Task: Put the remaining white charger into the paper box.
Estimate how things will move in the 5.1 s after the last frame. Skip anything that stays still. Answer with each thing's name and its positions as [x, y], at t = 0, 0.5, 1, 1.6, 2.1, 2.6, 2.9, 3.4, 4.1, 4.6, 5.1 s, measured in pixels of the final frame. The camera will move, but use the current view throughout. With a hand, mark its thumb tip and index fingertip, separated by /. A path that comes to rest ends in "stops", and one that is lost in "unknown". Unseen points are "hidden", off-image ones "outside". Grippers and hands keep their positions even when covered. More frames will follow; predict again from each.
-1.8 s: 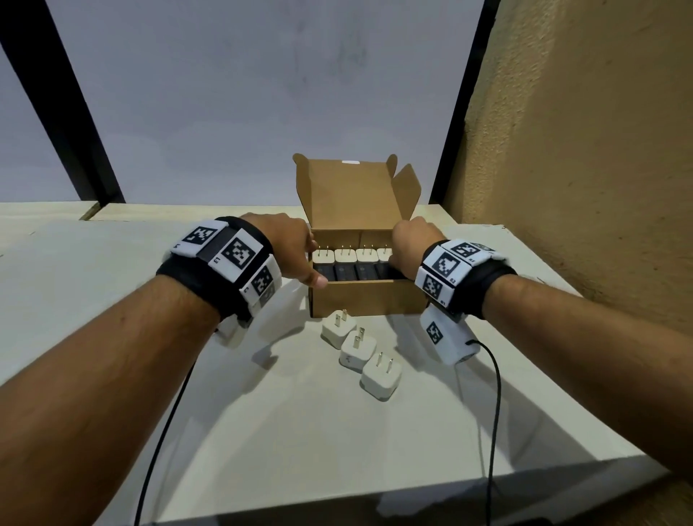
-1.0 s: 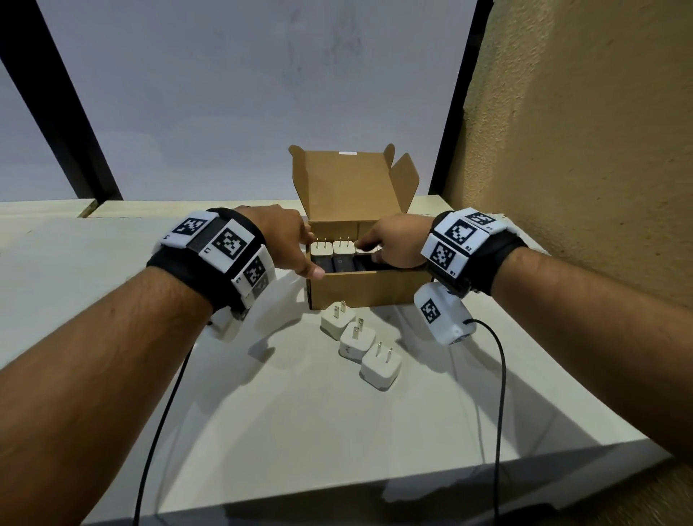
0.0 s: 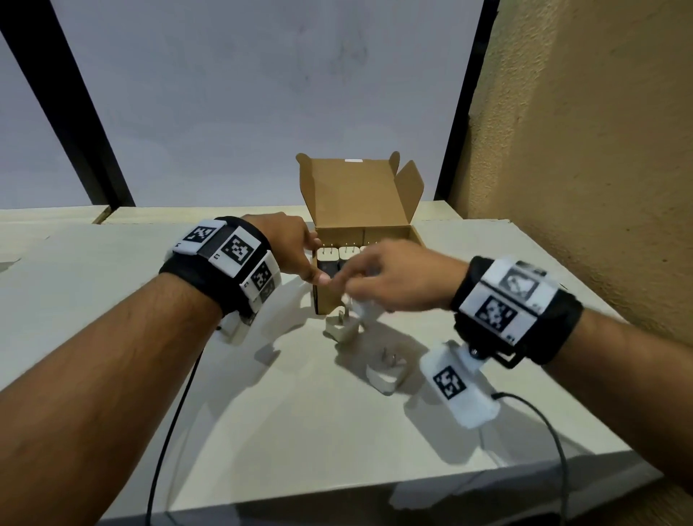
white plug adapter: [365, 308] [361, 234] [337, 245] [330, 248] stops
white plug adapter: [341, 325] [341, 325] [341, 325] [341, 325] [338, 327] [356, 287] [359, 231] [353, 250] stops
right hand: [339, 285]/[333, 292] [351, 245]/[343, 222] [332, 243]/[333, 236] [323, 251]/[327, 230] [332, 328]/[338, 310] [349, 298]/[339, 279] [352, 223]/[368, 226] [334, 240]/[355, 239] [341, 238]/[353, 232] [375, 301]/[357, 301] [394, 383]/[354, 351]

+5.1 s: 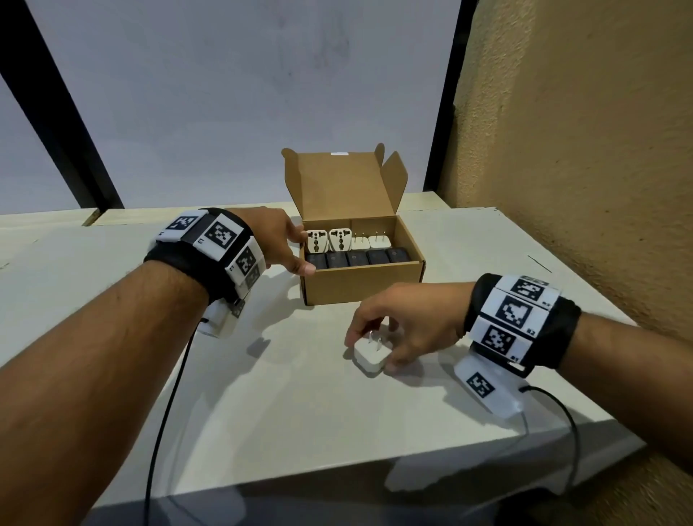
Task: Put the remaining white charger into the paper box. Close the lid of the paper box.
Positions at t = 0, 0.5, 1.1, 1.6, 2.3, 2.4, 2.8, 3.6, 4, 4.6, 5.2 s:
white plug adapter: [371, 354] [348, 237] [361, 239] [362, 238] [363, 238] [363, 238] [363, 238] [363, 238] hidden hidden hidden
brown cardboard storage box: [355, 253] [355, 253] [355, 253] [355, 253] [353, 240] [352, 234] [360, 226] [362, 252] [364, 260] [363, 265] [364, 271]
left hand: [321, 265]/[311, 234] [323, 266]/[310, 236] [320, 268]/[308, 238] [319, 269]/[307, 237] [291, 138]/[301, 181] [286, 136]/[308, 179] [288, 196]/[302, 205] [281, 218]/[310, 202] [301, 230]/[310, 240] [308, 253]/[305, 261] [323, 260]/[313, 265]
right hand: [381, 368]/[343, 339] [339, 240]/[349, 219] [340, 228]/[370, 227] [355, 228]/[364, 229] [387, 160]/[405, 167] [389, 154]/[405, 161] [410, 158]/[411, 176] [466, 233]/[414, 203] [403, 221]/[400, 226] [393, 238]/[396, 246] [390, 248]/[395, 250]

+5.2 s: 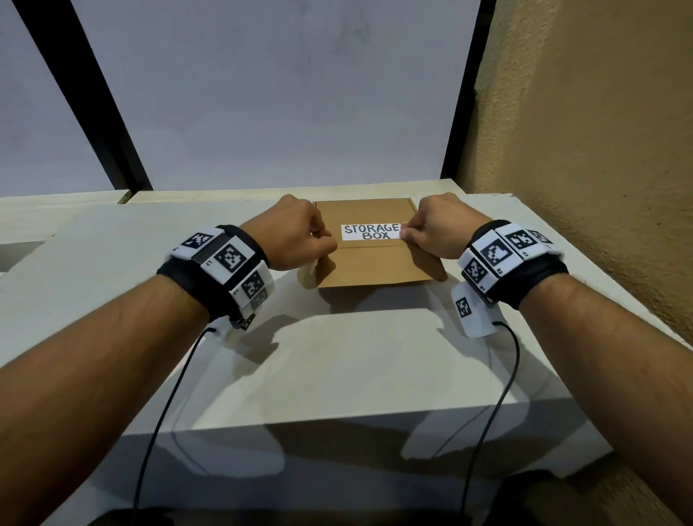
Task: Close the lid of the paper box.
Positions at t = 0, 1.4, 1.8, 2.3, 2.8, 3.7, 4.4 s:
left hand: [333, 235]/[324, 240] [333, 269]/[309, 250] [329, 278]/[307, 252] [323, 284]/[315, 233] [323, 286]/[319, 233] [326, 278]/[322, 289] [324, 291]/[312, 224]
right hand: [399, 227]/[404, 230] [428, 245]/[425, 229] [423, 242]/[427, 231] [420, 249]/[429, 230] [421, 257]/[430, 270] [425, 249]/[428, 268] [421, 262]/[429, 249]

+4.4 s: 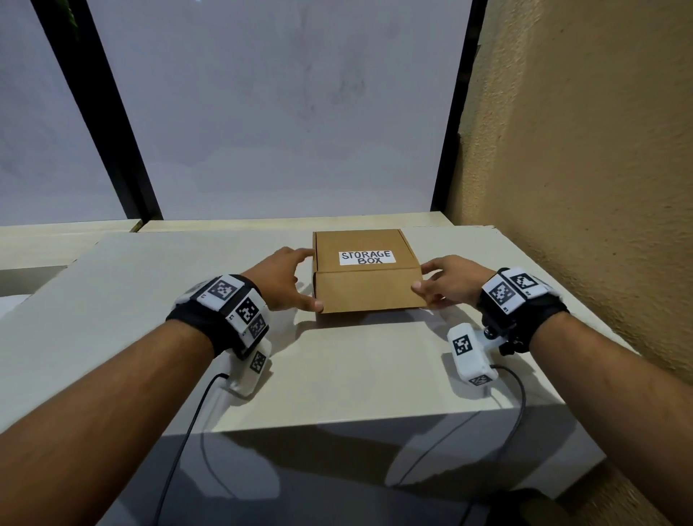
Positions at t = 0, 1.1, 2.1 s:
left hand: [323, 311]/[313, 252] [330, 308]/[320, 268] [332, 286]/[318, 263]
right hand: [410, 286]/[417, 274] [403, 296]/[408, 267] [411, 289]/[402, 255]

